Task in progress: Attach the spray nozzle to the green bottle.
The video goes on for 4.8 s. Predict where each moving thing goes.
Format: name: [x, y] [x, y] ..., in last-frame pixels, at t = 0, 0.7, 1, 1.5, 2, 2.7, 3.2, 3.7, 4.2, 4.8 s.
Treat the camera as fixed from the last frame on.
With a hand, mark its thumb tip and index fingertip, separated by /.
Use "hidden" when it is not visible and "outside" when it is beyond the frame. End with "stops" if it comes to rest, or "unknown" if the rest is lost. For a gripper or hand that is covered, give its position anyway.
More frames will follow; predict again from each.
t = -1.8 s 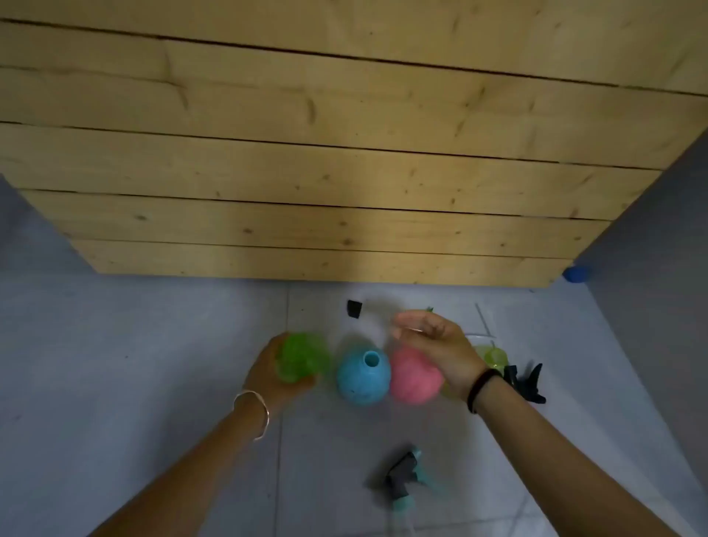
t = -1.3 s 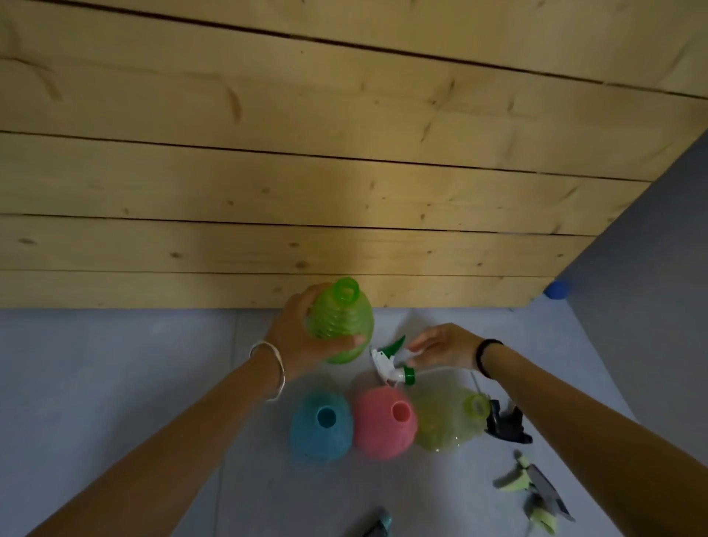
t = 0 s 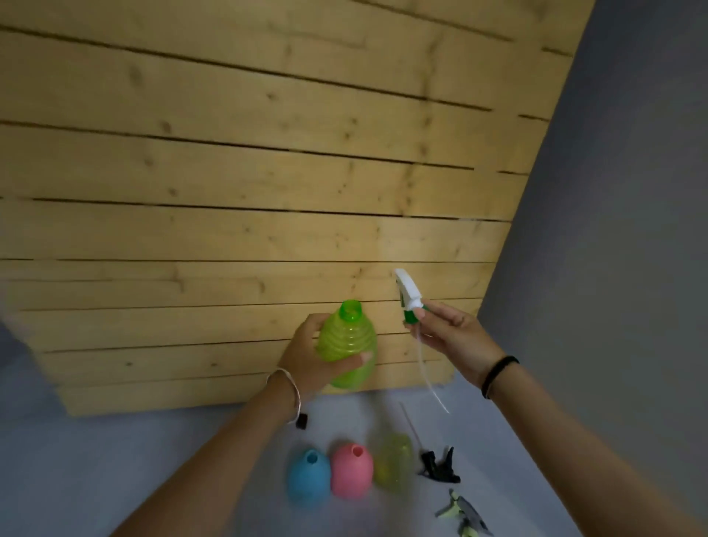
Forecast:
green ribbed bottle: [347, 345] [358, 448] [375, 462] [377, 470] [379, 442] [409, 460] [404, 496] [395, 431] [408, 431] [407, 438]
white and green spray nozzle: [408, 295] [547, 257] [641, 223] [614, 229] [445, 309] [444, 325] [455, 318] [455, 302] [458, 299] [490, 303]
left hand: [367, 360]/[343, 323] [394, 467]/[360, 403] [413, 477]/[379, 409] [413, 488]/[384, 418] [412, 453]/[386, 399] [452, 514]/[412, 397] outside/[439, 445] [431, 490]/[393, 354] [448, 484]/[415, 326] [455, 486]/[417, 322]
right hand: [414, 312]/[407, 302] [536, 302]/[519, 267] [605, 272]/[586, 235] [567, 273]/[566, 243] [430, 345]/[410, 312] [423, 361]/[407, 330] [455, 358]/[406, 324] [438, 338]/[407, 317] [433, 339]/[412, 314] [415, 330]/[416, 336]

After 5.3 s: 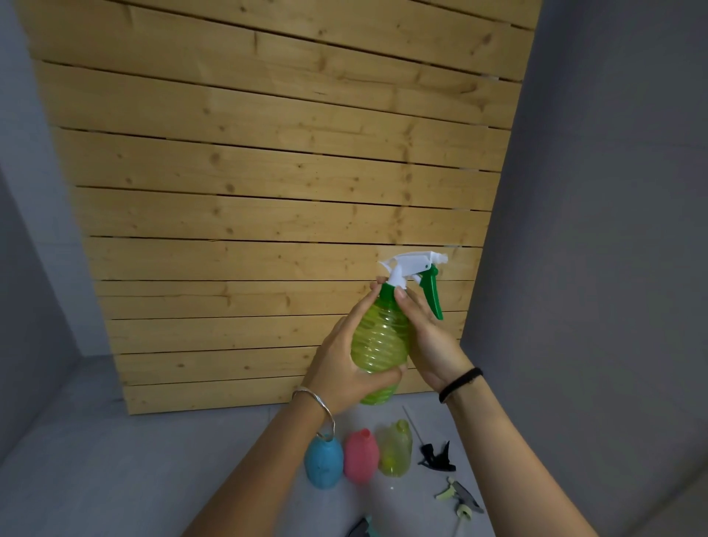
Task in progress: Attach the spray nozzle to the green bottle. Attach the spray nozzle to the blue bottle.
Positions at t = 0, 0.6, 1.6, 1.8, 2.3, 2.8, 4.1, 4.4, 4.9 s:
green ribbed bottle: [381, 343] [381, 343] [377, 347] [380, 351] [375, 356] [336, 349] [287, 469] stops
white and green spray nozzle: [412, 268] [405, 264] [398, 259] [401, 261] [381, 263] [356, 265] [289, 433] [288, 443] [287, 441]
left hand: [405, 368]/[381, 285] [407, 367]/[380, 282] [392, 348]/[373, 328] [394, 345]/[380, 328] [388, 337]/[390, 331] [344, 335]/[347, 329] [294, 476]/[283, 441] [295, 482]/[287, 447] [301, 478]/[283, 431]
right hand: [390, 289]/[378, 280] [393, 293]/[375, 286] [394, 288]/[380, 284] [392, 289]/[384, 290] [388, 289]/[367, 284] [350, 293]/[341, 282] [324, 447]/[323, 433] stops

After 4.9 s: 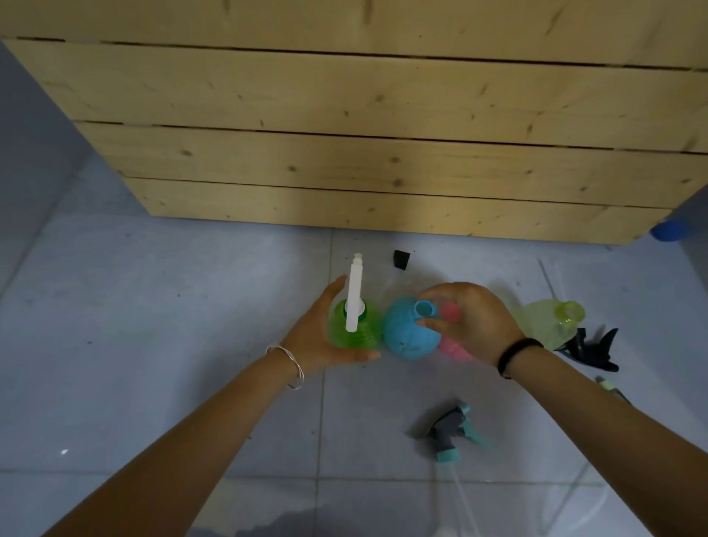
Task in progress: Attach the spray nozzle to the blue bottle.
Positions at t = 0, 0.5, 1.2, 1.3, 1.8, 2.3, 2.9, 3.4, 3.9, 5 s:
blue bottle: [412, 327] [454, 296] [420, 421] [416, 421] [394, 413] [453, 384] hidden hidden hidden hidden
grey and blue spray nozzle: [449, 430] [449, 430] [449, 430] [453, 434] [450, 434] [634, 394] hidden hidden hidden hidden
left hand: [373, 357]/[347, 278] [477, 352]/[449, 248] [453, 469]/[430, 390] [447, 468]/[422, 389] [425, 455]/[401, 380] [490, 448]/[461, 345] unknown
right hand: [419, 320]/[416, 303] [486, 281]/[474, 248] [467, 418]/[487, 412] [450, 416]/[476, 428] [431, 425]/[457, 433] [604, 382]/[615, 398] unknown

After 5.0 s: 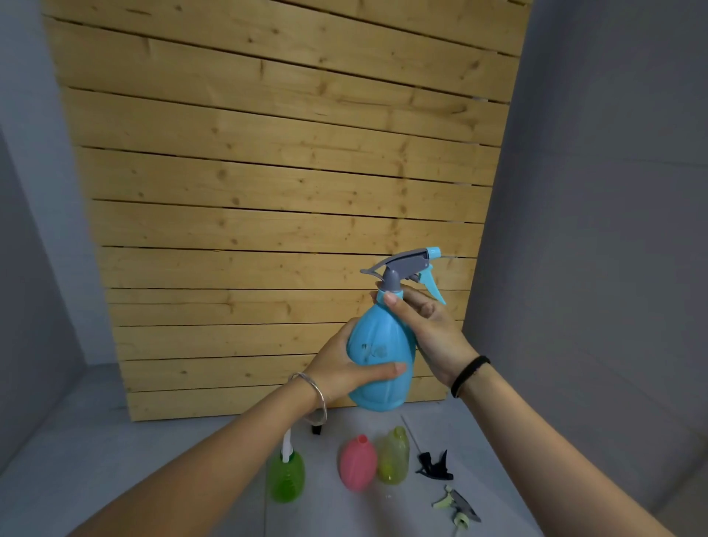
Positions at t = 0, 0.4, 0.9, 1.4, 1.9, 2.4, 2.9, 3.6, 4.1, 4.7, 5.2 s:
white and green spray nozzle: [287, 446] [287, 446] [287, 446] [287, 446] [287, 446] [287, 446] [287, 446] [287, 446] [287, 446] [287, 446] [287, 430]
blue bottle: [381, 355] [381, 352] [389, 360] [384, 356] [386, 347] [386, 336] [387, 328] [374, 330] [351, 328] [331, 392] [322, 438]
grey and blue spray nozzle: [405, 269] [405, 266] [395, 272] [393, 266] [402, 257] [410, 249] [422, 251] [402, 249] [375, 268] [347, 349] [332, 404]
left hand: [403, 369]/[385, 323] [404, 362]/[386, 321] [410, 374]/[394, 328] [404, 368]/[390, 324] [405, 358]/[390, 318] [405, 356]/[388, 312] [414, 356]/[379, 306] [397, 349]/[373, 303] [377, 352]/[343, 305] [304, 399]/[281, 382] [299, 428]/[292, 429]
right hand: [386, 296]/[373, 290] [387, 290]/[372, 283] [387, 298]/[381, 292] [391, 296]/[372, 287] [391, 286]/[377, 286] [396, 273]/[383, 271] [403, 270]/[392, 265] [387, 271]/[380, 260] [360, 292]/[364, 278] [337, 371]/[338, 360] [325, 425]/[325, 412]

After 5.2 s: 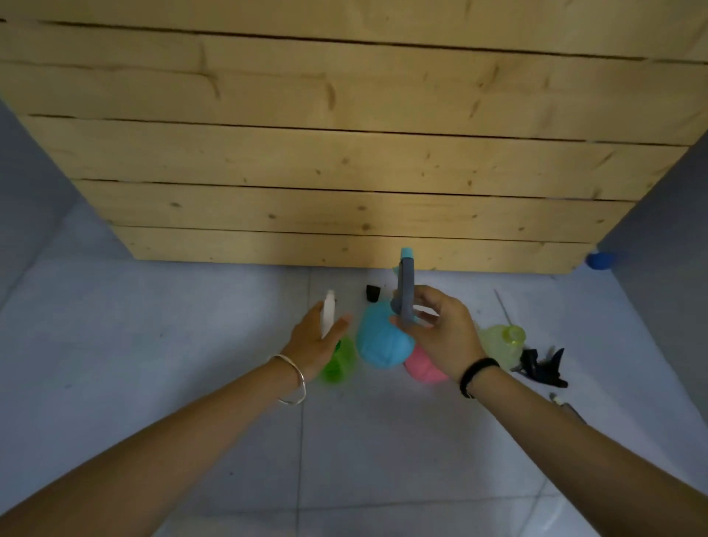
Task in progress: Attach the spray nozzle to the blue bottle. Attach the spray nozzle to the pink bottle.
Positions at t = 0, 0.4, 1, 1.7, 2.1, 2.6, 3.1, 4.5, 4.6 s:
white and green spray nozzle: [329, 313] [327, 314] [325, 316] [321, 322] stops
blue bottle: [385, 334] [377, 351] [375, 359] [387, 363] [387, 363] [389, 359] [383, 359] stops
grey and blue spray nozzle: [406, 287] [391, 314] [389, 324] [395, 322] [395, 322] [388, 319] [383, 325] [382, 319] [382, 319]
pink bottle: [423, 364] [423, 364] [423, 364] [430, 354] [450, 361] [459, 359] [441, 361] [518, 294] [522, 293]
left hand: [348, 312]/[337, 306] [339, 316]/[335, 335] [336, 317]/[334, 340] [363, 269]/[351, 249] [447, 313]/[440, 277] [407, 322]/[412, 295] [398, 319]/[397, 290] [554, 341]/[530, 261] [559, 337]/[535, 258]
right hand: [391, 319]/[392, 298] [380, 342]/[382, 323] [378, 352]/[377, 332] [433, 349]/[438, 322] [462, 346]/[464, 328] [472, 346]/[476, 327] [453, 345]/[456, 325] [523, 363]/[543, 373] [527, 365]/[544, 376]

